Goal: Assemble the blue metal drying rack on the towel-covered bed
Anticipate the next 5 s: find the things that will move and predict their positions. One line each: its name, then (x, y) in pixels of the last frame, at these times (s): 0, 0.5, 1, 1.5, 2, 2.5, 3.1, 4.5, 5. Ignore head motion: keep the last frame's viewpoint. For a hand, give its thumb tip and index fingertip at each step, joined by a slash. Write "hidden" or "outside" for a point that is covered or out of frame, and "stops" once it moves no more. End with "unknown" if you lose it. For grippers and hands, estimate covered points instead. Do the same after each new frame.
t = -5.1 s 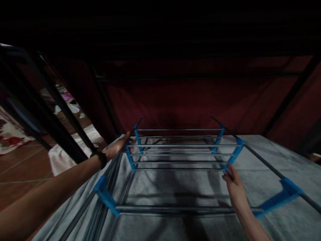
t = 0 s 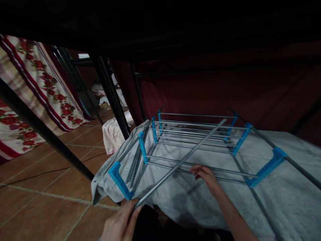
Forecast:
gray metal rod: hidden (192, 168) (192, 158) (191, 156) (191, 158) (191, 159) (190, 157) (187, 156) (187, 155)
right hand: (197, 172)/(192, 170) (223, 158)/(219, 155) (215, 155)/(211, 156) (214, 154)/(210, 155) (214, 158)/(212, 160) (215, 157)/(211, 159) (214, 159)/(209, 158) (193, 154)/(189, 151) (192, 158)/(191, 158)

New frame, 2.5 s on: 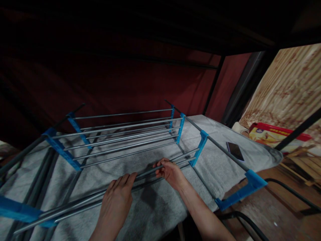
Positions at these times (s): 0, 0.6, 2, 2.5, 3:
gray metal rod: (135, 177) (133, 177) (129, 178) (127, 178) (132, 175)
left hand: (122, 189)/(136, 175) (127, 185)/(138, 171) (131, 180)/(133, 174) (62, 211)/(74, 183) (3, 217)/outside
right hand: (162, 162)/(159, 165) (161, 166)/(156, 166) (136, 172)/(130, 168) (135, 177)/(136, 175) (135, 179)/(139, 174)

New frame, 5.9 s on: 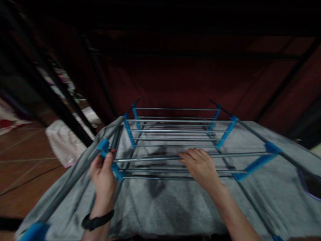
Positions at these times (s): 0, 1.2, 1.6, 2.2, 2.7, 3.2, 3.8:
metal drying rack with blue connectors: (176, 154) (172, 155) (171, 155) stops
gray metal rod: (183, 157) (174, 156) (169, 157) (164, 154) stops
left hand: (112, 154)/(110, 151) (102, 158)/(105, 157) unknown
right hand: (181, 161)/(178, 157) (166, 165)/(160, 155) (122, 163)/(114, 155) (123, 158)/(107, 152) (121, 157)/(113, 151) (120, 156)/(114, 150) (118, 157)/(117, 153)

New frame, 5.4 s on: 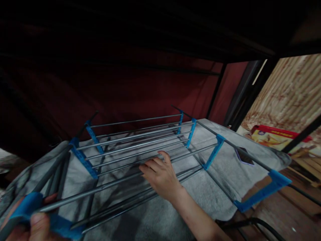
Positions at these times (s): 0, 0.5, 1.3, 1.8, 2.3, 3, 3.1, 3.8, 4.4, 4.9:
gray metal rod: (150, 171) (150, 168) (151, 166) (157, 160) stops
right hand: (142, 174)/(138, 169) (151, 170)/(150, 164) (177, 158)/(169, 154) (187, 155)/(180, 147) (222, 155)/(223, 149) (219, 148)/(218, 139) (219, 148)/(218, 139) (217, 147)/(216, 140) stops

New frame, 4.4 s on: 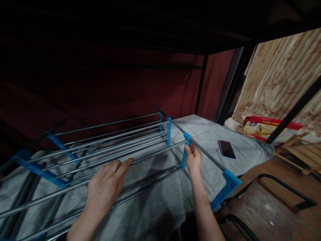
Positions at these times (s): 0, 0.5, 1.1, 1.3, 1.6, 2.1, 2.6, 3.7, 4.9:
gray metal rod: (123, 164) (123, 165) (123, 165) (122, 165) (123, 165) (118, 171) stops
left hand: (124, 170)/(130, 160) (124, 170)/(130, 160) (126, 169)/(131, 161) (127, 169)/(131, 161) (128, 173)/(134, 160) (159, 179)/(163, 172) (164, 174)/(171, 166) (186, 165)/(183, 162) (183, 163)/(181, 166)
right hand: (186, 146)/(188, 138) (186, 146)/(187, 138) (186, 147)/(187, 139) (186, 147)/(187, 139) (186, 148)/(187, 139) (184, 153)/(184, 144) (184, 155)/(180, 148) stops

